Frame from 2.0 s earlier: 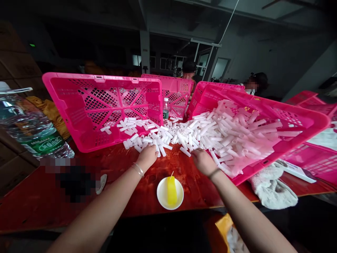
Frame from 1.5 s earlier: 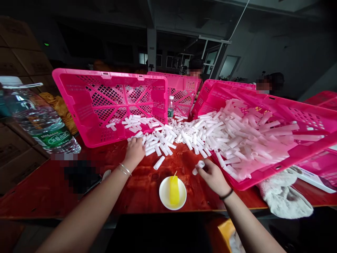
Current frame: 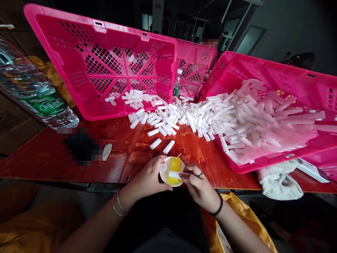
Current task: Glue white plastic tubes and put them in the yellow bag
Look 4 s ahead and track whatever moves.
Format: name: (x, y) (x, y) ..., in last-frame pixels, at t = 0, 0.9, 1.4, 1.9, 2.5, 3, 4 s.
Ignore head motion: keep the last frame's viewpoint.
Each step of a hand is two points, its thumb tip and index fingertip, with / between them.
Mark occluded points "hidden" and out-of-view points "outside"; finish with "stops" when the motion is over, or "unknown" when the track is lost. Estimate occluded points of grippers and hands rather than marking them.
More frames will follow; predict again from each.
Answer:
white plastic tube: (177, 175) (183, 174) (194, 199) hidden hidden hidden hidden
white plastic tube: (163, 167) (161, 167) (184, 200) hidden hidden hidden hidden
white plastic tube: (155, 143) (155, 143) (155, 143) (155, 143) (143, 148) (147, 159) (163, 169)
white plastic tube: (168, 147) (168, 147) (168, 147) (168, 147) (203, 147) (182, 161) (183, 172)
left hand: (170, 190)/(168, 162) (165, 174)/(165, 163) (187, 202)/(186, 214) (148, 138)/(150, 132) (146, 149)/(146, 145) (139, 163)/(148, 159) (170, 190)/(168, 162)
right hand: (185, 181)/(179, 176) (190, 180)/(188, 173) (198, 190)/(192, 195) (240, 205)/(242, 193) (199, 150)/(198, 150) (186, 166)/(180, 165) (187, 178)/(183, 173)

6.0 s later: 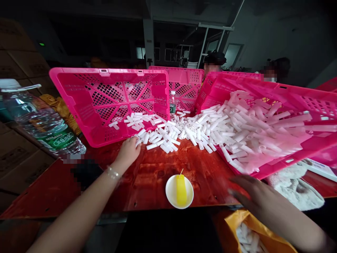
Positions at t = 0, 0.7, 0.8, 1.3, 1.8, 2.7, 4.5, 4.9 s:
white plastic tube: (138, 141) (153, 169) (153, 179) (168, 182) (169, 185) (168, 184) hidden hidden
white plastic tube: hidden (190, 152) (200, 155) (183, 183) (187, 189) (184, 194) hidden hidden
white plastic tube: hidden (166, 160) (166, 160) (166, 160) (166, 160) (166, 160) (166, 160) (174, 162)
left hand: (142, 146)/(142, 142) (154, 172)/(155, 171) (157, 180)/(158, 180) (179, 216)/(173, 178) (178, 212)/(173, 179) (180, 211)/(174, 179) (172, 180)/(175, 166) (165, 167)/(167, 165)

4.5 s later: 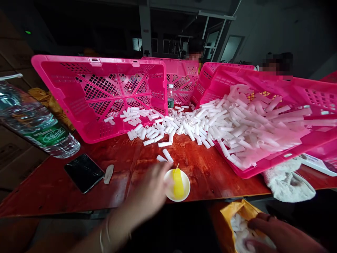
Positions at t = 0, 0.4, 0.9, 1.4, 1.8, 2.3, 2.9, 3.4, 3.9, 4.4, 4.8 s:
white plastic tube: (161, 159) (164, 161) (157, 178) (169, 180) (167, 180) (167, 181) (167, 180) (165, 173) (198, 225) hidden hidden
white plastic tube: (167, 155) (170, 157) (183, 172) (181, 179) (181, 184) (185, 188) (184, 186) (187, 179) (206, 221) hidden hidden
white plastic tube: hidden hidden hidden hidden hidden hidden hidden hidden hidden (150, 140) (143, 160)
left hand: (169, 175)/(172, 161) (162, 162)/(164, 160) (158, 182)/(161, 176) (178, 204)/(172, 175) (177, 204)/(171, 177) (177, 201)/(171, 174) (177, 202)/(171, 176) (165, 178)/(167, 172) (206, 233)/(204, 240) (150, 141)/(152, 137) (143, 164)/(146, 160)
right hand: (240, 229)/(239, 221) (163, 150)/(169, 152) (190, 178)/(185, 172) (189, 183)/(183, 181) (191, 188)/(184, 186) (190, 192)/(186, 185) (191, 192)/(185, 186) (193, 184)/(192, 178) (200, 205)/(207, 224) (190, 152)/(185, 153) (188, 152)/(187, 151)

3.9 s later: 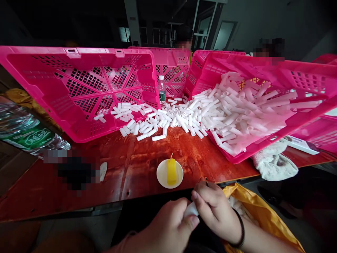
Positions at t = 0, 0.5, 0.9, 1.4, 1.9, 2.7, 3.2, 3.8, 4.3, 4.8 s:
white plastic tube: hidden (142, 135) (137, 156) (158, 168) (159, 172) (160, 174) (159, 174) (152, 171) (177, 193) hidden
white plastic tube: hidden hidden (182, 139) (173, 166) (175, 170) (176, 180) (172, 182) (177, 173) (184, 191) hidden
left hand: (197, 218)/(196, 224) (143, 137)/(144, 132) (137, 159)/(140, 156) (171, 197)/(164, 169) (171, 195)/(163, 169) (171, 195)/(163, 172) (171, 195)/(163, 173) (155, 176)/(157, 168) (180, 198)/(180, 202) (156, 153)/(156, 144)
right hand: (190, 193)/(197, 209) (182, 144)/(178, 145) (180, 144)/(179, 144) (182, 170)/(173, 162) (183, 172)/(175, 167) (183, 182)/(177, 179) (183, 187)/(175, 186) (184, 176)/(182, 171) (187, 183)/(190, 193) (237, 209)/(234, 195)

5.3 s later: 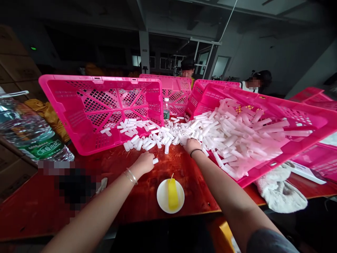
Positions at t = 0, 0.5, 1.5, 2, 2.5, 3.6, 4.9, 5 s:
white plastic tube: (155, 161) (151, 176) (159, 192) (160, 194) (160, 194) (159, 192) hidden hidden
white plastic tube: hidden (184, 164) (178, 188) (178, 199) (180, 205) (177, 201) hidden hidden
white plastic tube: hidden (201, 138) (224, 175) stops
left hand: (153, 164)/(154, 162) (151, 178)/(154, 178) (171, 216)/(165, 188) (172, 219)/(165, 191) (172, 219)/(165, 191) (167, 209)/(163, 191) (172, 216)/(165, 178) (170, 213)/(164, 174)
right hand: (181, 142)/(184, 144) (199, 146)/(198, 147) (184, 192)/(178, 188) (186, 206)/(180, 203) (186, 206)/(181, 195) (188, 210)/(181, 209) unknown

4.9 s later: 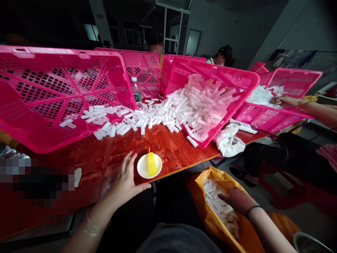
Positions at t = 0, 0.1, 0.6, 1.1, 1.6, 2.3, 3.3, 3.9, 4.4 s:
yellow sponge on a stick: (151, 164) (151, 164) (151, 173) (153, 166) stops
left hand: (148, 181)/(137, 154) (147, 180)/(138, 151) (150, 180)/(141, 153) (149, 181)/(139, 154) (149, 180)/(138, 154) (149, 179)/(139, 153) (149, 181)/(139, 154) (149, 183)/(139, 154) (122, 130)/(124, 128)

